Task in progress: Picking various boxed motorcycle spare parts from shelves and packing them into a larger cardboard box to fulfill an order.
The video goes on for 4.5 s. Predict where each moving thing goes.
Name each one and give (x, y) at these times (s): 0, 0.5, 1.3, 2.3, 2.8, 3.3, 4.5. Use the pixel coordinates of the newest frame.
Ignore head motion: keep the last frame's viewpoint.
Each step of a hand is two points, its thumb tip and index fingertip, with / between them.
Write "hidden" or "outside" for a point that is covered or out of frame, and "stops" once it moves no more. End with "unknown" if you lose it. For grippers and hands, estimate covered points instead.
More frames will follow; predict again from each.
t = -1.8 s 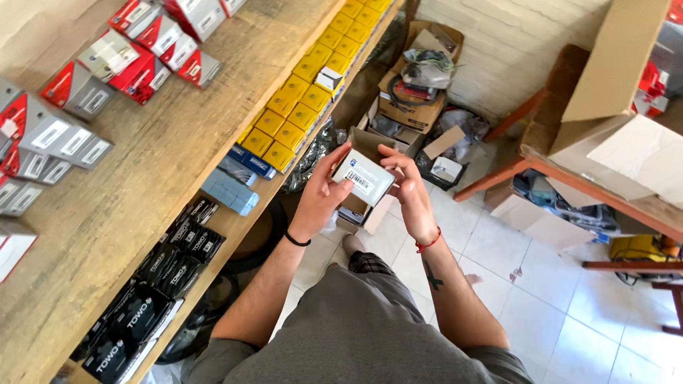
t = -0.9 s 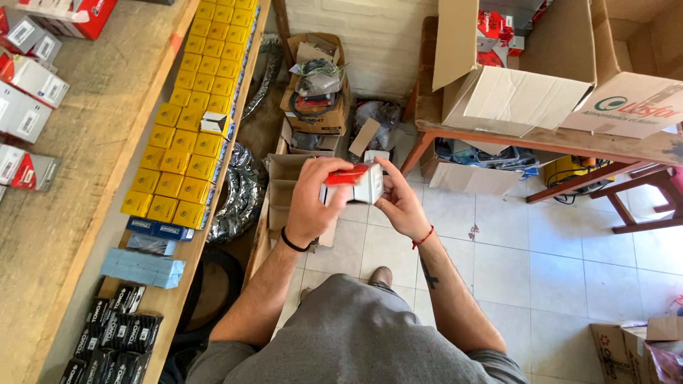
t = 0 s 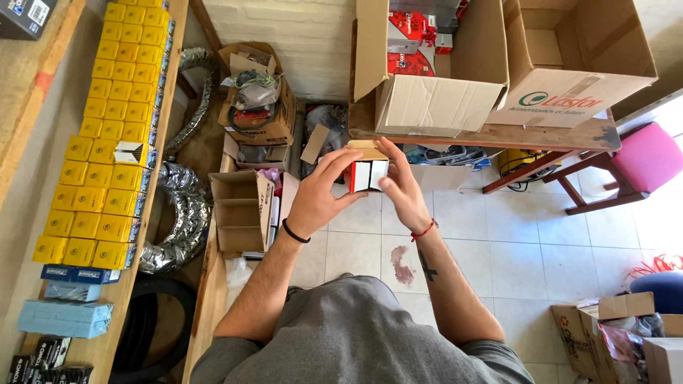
small red and grey box with brown interior: (368, 175) (382, 160) (394, 99) (457, 40) (473, 28) (456, 21) (456, 12)
round part in clear plastic bag: hidden (386, 161) (390, 100) (452, 15) outside outside outside
left hand: (367, 192)/(364, 153) (376, 175)/(376, 134) (375, 83)/(384, 65) (442, 10)/(443, 13) outside outside outside
right hand: (378, 180)/(382, 140) (400, 166)/(400, 131) (400, 109)/(410, 89) (454, 47)/(468, 30) (472, 33)/(480, 18) (462, 25)/(467, 17) (462, 15)/(464, 9)

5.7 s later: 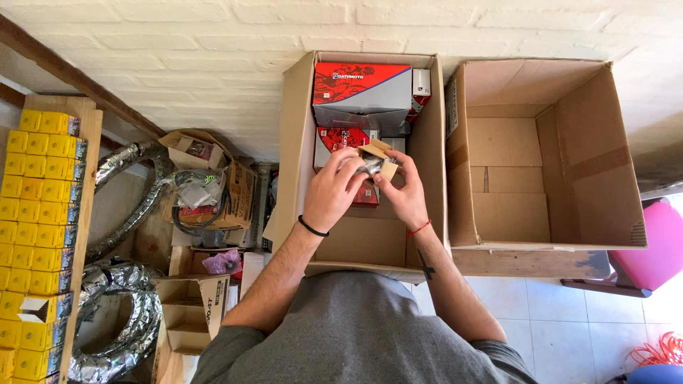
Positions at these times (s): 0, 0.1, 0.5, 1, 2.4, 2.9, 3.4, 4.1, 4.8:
small red and grey box with brown interior: (378, 163) (377, 163) (379, 165) (370, 172) (393, 138) (370, 153) (397, 129) (399, 137) (396, 160)
left hand: (363, 173)/(363, 163) (368, 175)/(368, 173) (339, 162)/(342, 151) (368, 182)/(361, 155) (327, 155)/(330, 139) (324, 165)/(326, 158) (331, 149)/(332, 140) (334, 150)/(339, 143) (334, 150)/(338, 146)
right hand: (376, 176)/(389, 152) (376, 176)/(388, 153) (387, 171)/(390, 151) (376, 177)/(378, 148) (395, 136)/(399, 136) (368, 157)/(380, 157) (404, 138)/(400, 145) (400, 148)/(399, 157) (398, 169)/(399, 178)

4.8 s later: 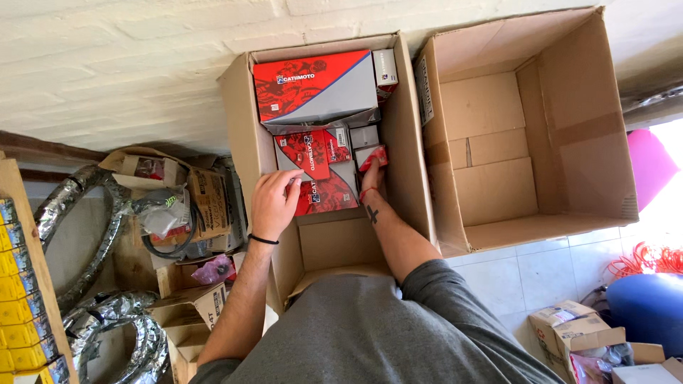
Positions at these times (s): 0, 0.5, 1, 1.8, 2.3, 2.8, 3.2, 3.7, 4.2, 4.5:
small red and grey box with brown interior: (370, 158) (368, 155) (369, 155) (346, 155) (302, 205) (293, 194) stops
left hand: (298, 180)/(302, 174) (299, 180)/(302, 175) (299, 181)/(302, 176) (289, 179)/(296, 173) (265, 197)/(271, 188) (266, 215)/(272, 202) (267, 216)/(275, 206) (268, 215)/(274, 206) stops
right hand: (374, 156)/(376, 161) (367, 153)/(365, 164) (366, 152)/(374, 159) (342, 155)/(358, 137) (302, 212)/(308, 191) (292, 197)/(299, 183) (307, 193)/(312, 182) (339, 146)/(350, 145) (337, 145)/(355, 141) (341, 156)/(354, 150)

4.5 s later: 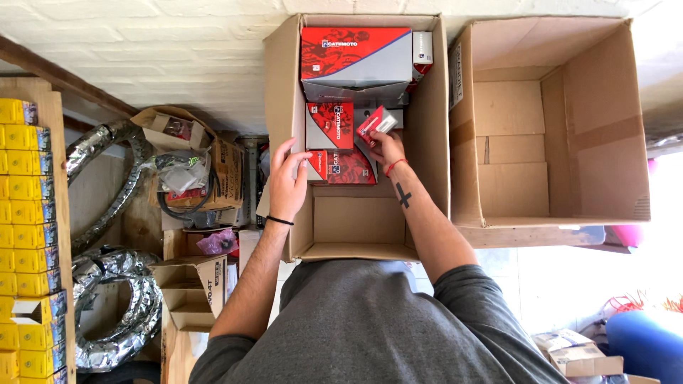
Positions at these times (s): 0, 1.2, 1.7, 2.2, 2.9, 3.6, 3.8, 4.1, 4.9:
small red box with white barcode label: (376, 125) (338, 164) (337, 166) (343, 164) (343, 164) (343, 164) (343, 164) (343, 164) hidden
left hand: (303, 162)/(310, 156) (303, 163)/(310, 157) (302, 163)/(310, 158) (304, 164)/(312, 159) (264, 168)/(269, 160) (301, 344)/(308, 350) (278, 350)/(280, 346) outside outside
right hand: (369, 131)/(381, 130) (341, 168)/(349, 159) (346, 155)/(347, 152) (453, 170)/(452, 162) (441, 212)/(440, 205) (390, 250)/(374, 247) (324, 304)/(317, 303) (345, 302)/(347, 299) outside

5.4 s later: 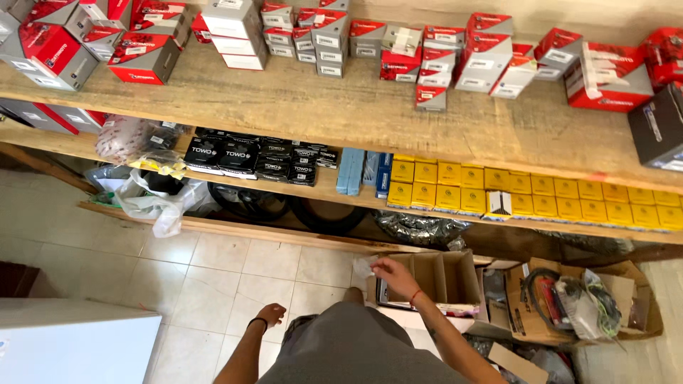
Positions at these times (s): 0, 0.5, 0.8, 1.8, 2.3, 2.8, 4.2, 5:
small red and grey box with tape patch: (330, 23) (330, 23) (330, 23) (321, 57) (319, 121) (293, 192) outside outside
left hand: (290, 306)/(291, 308) (274, 267)/(278, 271) (254, 231)/(261, 236) (270, 215)/(274, 219) (299, 181)/(310, 184) (286, 206)/(312, 172) outside outside
right hand: (374, 268)/(369, 268) (318, 153)/(312, 148) (306, 85)/(301, 76) (307, 80)/(339, 47) (312, 138)/(337, 120) (265, 214)/(319, 192) outside outside

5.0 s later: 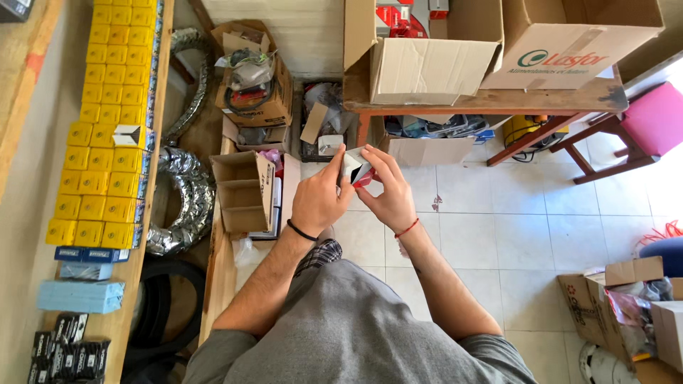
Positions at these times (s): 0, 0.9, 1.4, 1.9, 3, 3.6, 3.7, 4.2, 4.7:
small red and grey box with tape patch: (356, 169) (373, 83) (396, 62) (456, 17) outside outside outside outside outside
small black cube-shaped part: hidden hidden hidden (456, 17) hidden hidden hidden outside outside
left hand: (345, 179)/(343, 146) (370, 93)/(376, 64) (393, 66)/(388, 48) (450, 22)/outside outside outside outside outside outside
right hand: (358, 185)/(362, 151) (368, 103)/(387, 66) (404, 66)/(403, 60) (470, 15)/(449, 12) outside outside outside outside outside

